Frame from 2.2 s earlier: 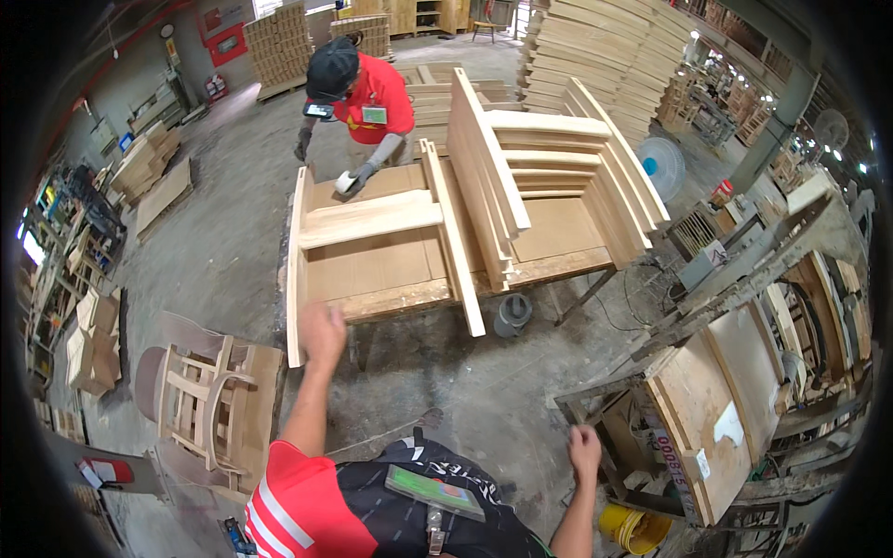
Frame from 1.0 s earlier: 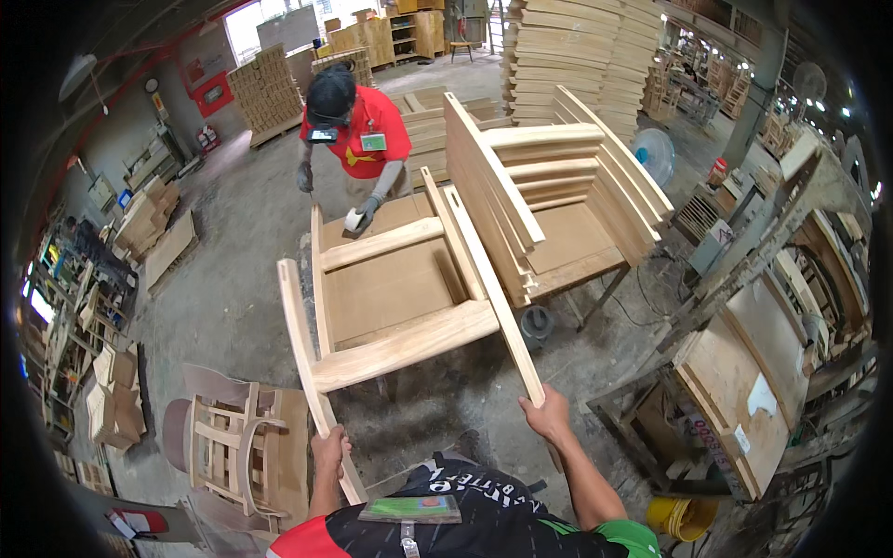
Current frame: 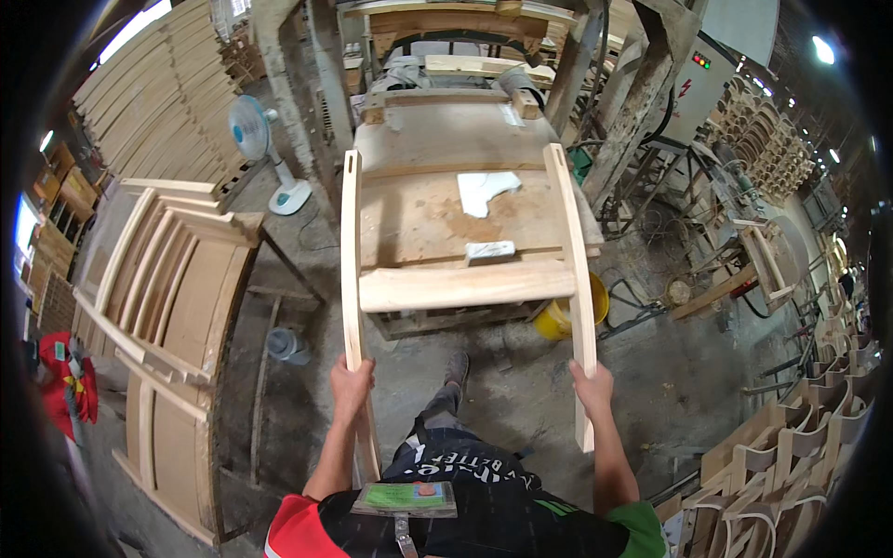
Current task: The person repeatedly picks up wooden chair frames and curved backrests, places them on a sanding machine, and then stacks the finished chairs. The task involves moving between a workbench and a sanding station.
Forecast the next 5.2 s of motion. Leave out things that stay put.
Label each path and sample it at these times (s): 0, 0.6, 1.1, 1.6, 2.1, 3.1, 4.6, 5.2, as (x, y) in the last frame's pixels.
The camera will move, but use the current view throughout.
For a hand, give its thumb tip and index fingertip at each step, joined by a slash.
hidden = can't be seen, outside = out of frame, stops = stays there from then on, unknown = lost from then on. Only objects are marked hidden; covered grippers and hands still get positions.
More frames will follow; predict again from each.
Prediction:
light wooden H-shaped chair frame: (466, 286) (485, 236) stops
curved brown veneer backrest: hidden hidden hidden hidden hidden (735, 336) (505, 137) (467, 98)
left hand: (370, 361)/(362, 359) (404, 311)/(387, 296) (484, 254)/(476, 234) (647, 370)/(653, 361) (649, 431)/(656, 425) (705, 241)/(698, 234) (391, 180)/(383, 156) (389, 126)/(374, 121)
right hand: (572, 364)/(578, 367) (570, 320)/(582, 320) (583, 403)/(588, 402) outside unknown

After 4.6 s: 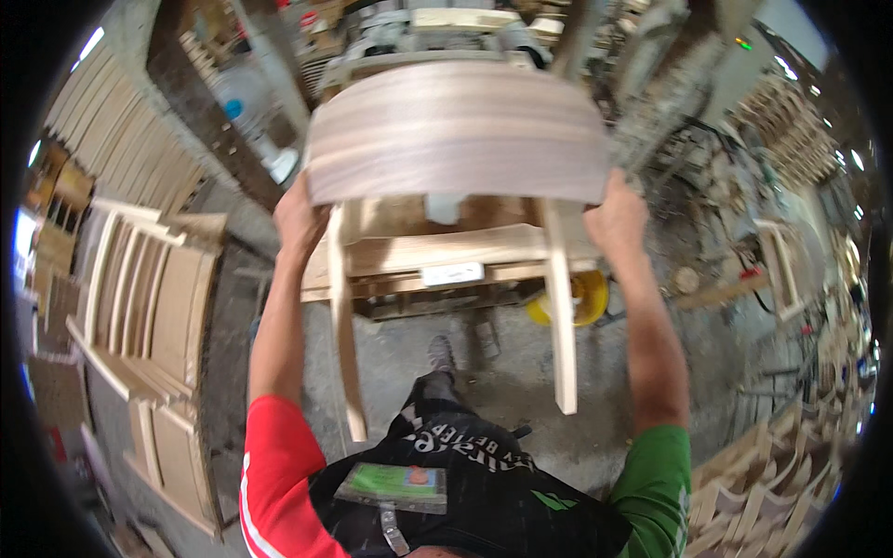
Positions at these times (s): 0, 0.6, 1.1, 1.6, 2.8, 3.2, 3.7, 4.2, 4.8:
light wooden H-shaped chair frame: (446, 252) (446, 252) (446, 252) (446, 252) (446, 252) (446, 252) (446, 252) (442, 211) (436, 160)
curved brown veneer backrest: (458, 137) (420, 76) (425, 88) (425, 93) (432, 110) (421, 100) (428, 96) (425, 59) (416, 35)
left hand: (325, 196)/(312, 168) (327, 120)/(311, 115) (331, 138)/(318, 125) (323, 138)/(321, 122) (326, 141)/(320, 121) (329, 141)/(317, 121) (328, 236)/(313, 230) (348, 344)/(362, 362) (344, 281)/(354, 295)
right hand: (587, 200)/(605, 186) (541, 109)/(548, 100) (534, 112)/(546, 107) (530, 109)/(541, 103) (534, 131)/(538, 128) (533, 65)/(546, 54) (558, 259)/(565, 244) (568, 316)/(563, 329) (563, 255)/(560, 264)

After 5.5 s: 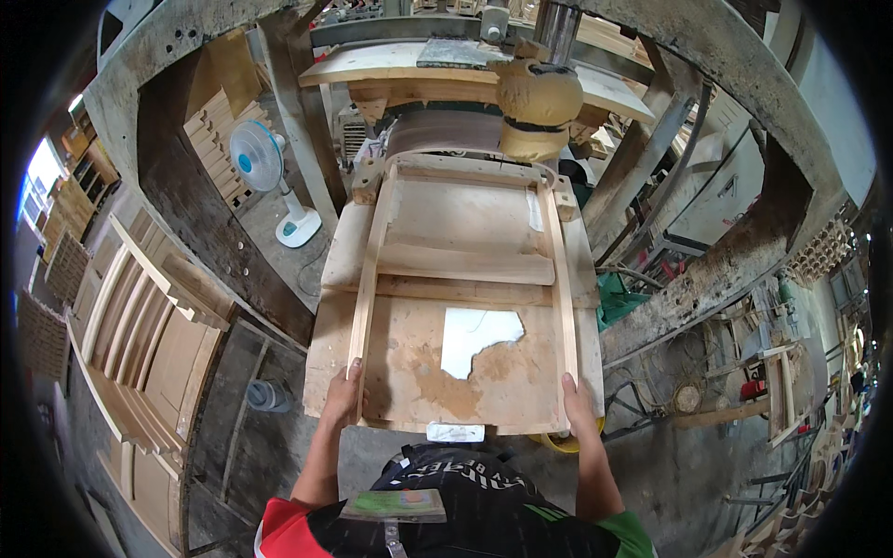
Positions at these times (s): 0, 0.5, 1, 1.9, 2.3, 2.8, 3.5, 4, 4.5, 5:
curved brown veneer backrest: (460, 135) (447, 140) (452, 144) (460, 156) (460, 156) (458, 157) (444, 158) (456, 160) (487, 160) (491, 161)
left hand: (355, 359)/(363, 371) (350, 358)/(357, 370) (352, 358)/(357, 370) (352, 356)/(358, 370) (350, 356)/(356, 369) (352, 356)/(357, 367) (346, 355)/(363, 369) (347, 355)/(364, 368) (347, 348)/(362, 365) (340, 344)/(368, 373)
right hand: (565, 374)/(564, 378) (561, 375)/(562, 381) (562, 375)/(562, 381) (565, 373)/(563, 381) (566, 374)/(565, 382) (561, 374)/(563, 379) (568, 377)/(549, 382) stops

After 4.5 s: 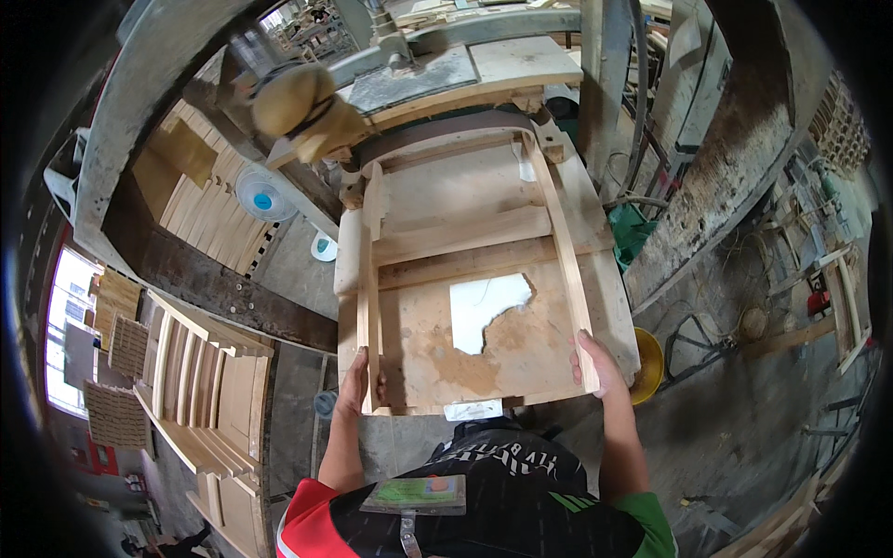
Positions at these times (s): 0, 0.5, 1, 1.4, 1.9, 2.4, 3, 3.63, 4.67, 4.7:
light wooden H-shaped chair frame: (462, 234) (464, 234) (462, 234) (456, 236) (451, 238) (448, 253) (451, 273) (489, 337) (472, 390) (474, 395)
curved brown veneer backrest: (444, 128) (447, 128) (449, 123) (455, 126) (415, 135) (415, 136) (414, 142) (454, 196) (448, 235) (449, 241)
left hand: (363, 345)/(384, 357) (355, 344)/(389, 364) (361, 347)/(382, 370) (361, 349)/(383, 372) (360, 349)/(382, 368) (347, 368)/(372, 384) (345, 400)/(371, 419) (409, 455)/(404, 452) (363, 370)/(348, 358) (363, 379)/(347, 366)
right hand: (583, 332)/(572, 341) (584, 335)/(571, 341) (584, 336)/(578, 347) (586, 336)/(578, 348) (588, 335)/(577, 347) (594, 358)/(581, 369) (607, 394)/(595, 399) (588, 404)/(590, 407) (554, 379)/(571, 371) (553, 381)/(571, 372)

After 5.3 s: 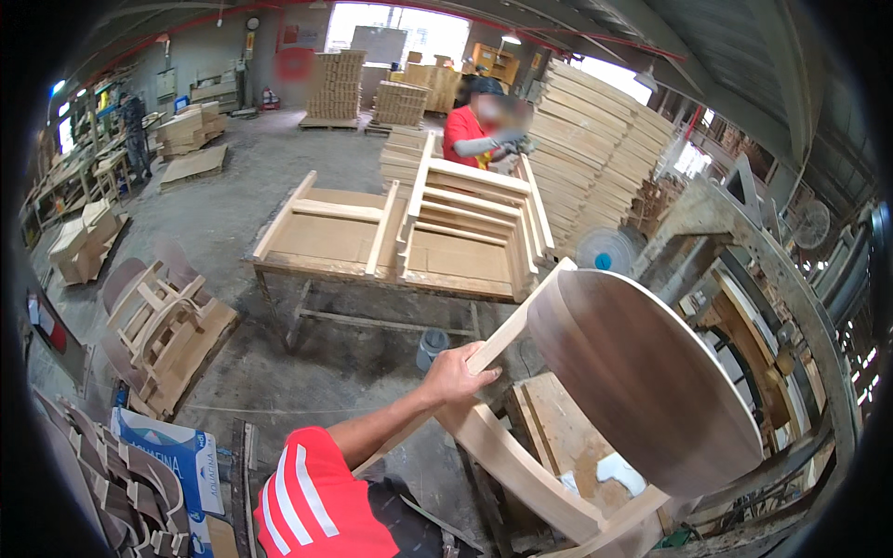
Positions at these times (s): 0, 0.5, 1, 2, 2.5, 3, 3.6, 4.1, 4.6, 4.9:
light wooden H-shaped chair frame: (523, 474) (425, 327) (352, 183) (200, 192) (144, 260) (118, 298) (122, 314) (137, 326) (141, 332) (144, 330)
curved brown veneer backrest: (642, 379) (424, 154) (141, 151) (111, 281) (84, 328) (71, 342) (80, 337) (94, 346) (100, 354) (101, 351)
left hand: (496, 374)/(489, 346) (307, 249)/(307, 252) (235, 244)/(238, 242) (116, 318)/(121, 322) (73, 335)/(81, 344) (54, 322)/(60, 328) (65, 317)/(69, 322) (80, 333)/(84, 339) (88, 349)/(92, 355) (88, 347)/(93, 352)
right hand: (547, 528)/(549, 539) (516, 414)/(521, 414) (340, 175)/(368, 156) (186, 188)/(190, 187) (133, 251)/(136, 254) (110, 289)/(116, 295) (115, 306)/(124, 312) (129, 318)/(138, 322) stops

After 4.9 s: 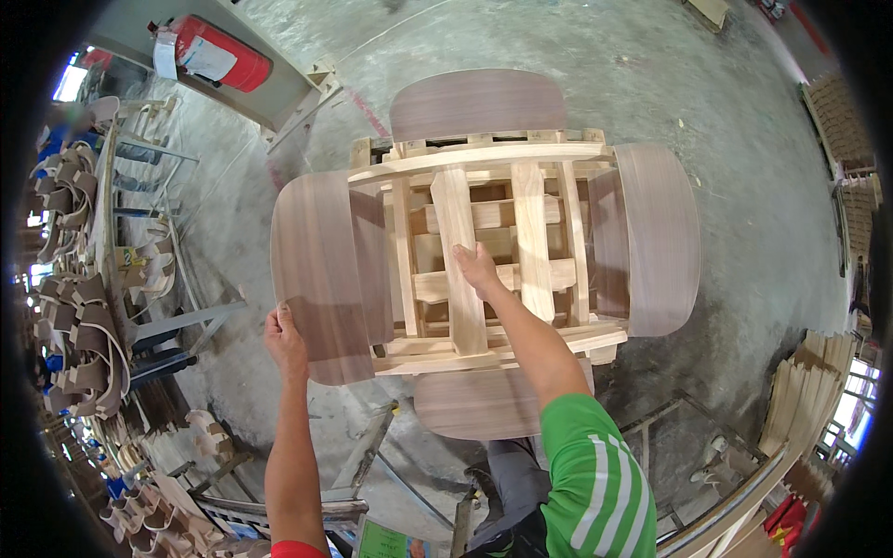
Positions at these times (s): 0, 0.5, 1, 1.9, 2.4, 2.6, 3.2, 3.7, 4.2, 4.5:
light wooden H-shaped chair frame: (460, 261) (457, 259) (462, 261) (457, 261) (459, 260) (460, 257) (431, 290) (431, 290) hidden hidden
left hand: (280, 308)/(290, 317) (278, 309)/(288, 314) (288, 312)/(290, 311) (320, 357)/(324, 356) (322, 354)/(327, 355) (320, 349)/(325, 351) (466, 528)/(464, 515) outside outside outside
right hand: (449, 245)/(467, 242) (449, 249)/(462, 249) (454, 255)/(471, 255) (500, 354)/(501, 341) (502, 352)/(500, 339) (499, 352)/(496, 338) (504, 433)/(504, 418) outside/(486, 553) outside outside

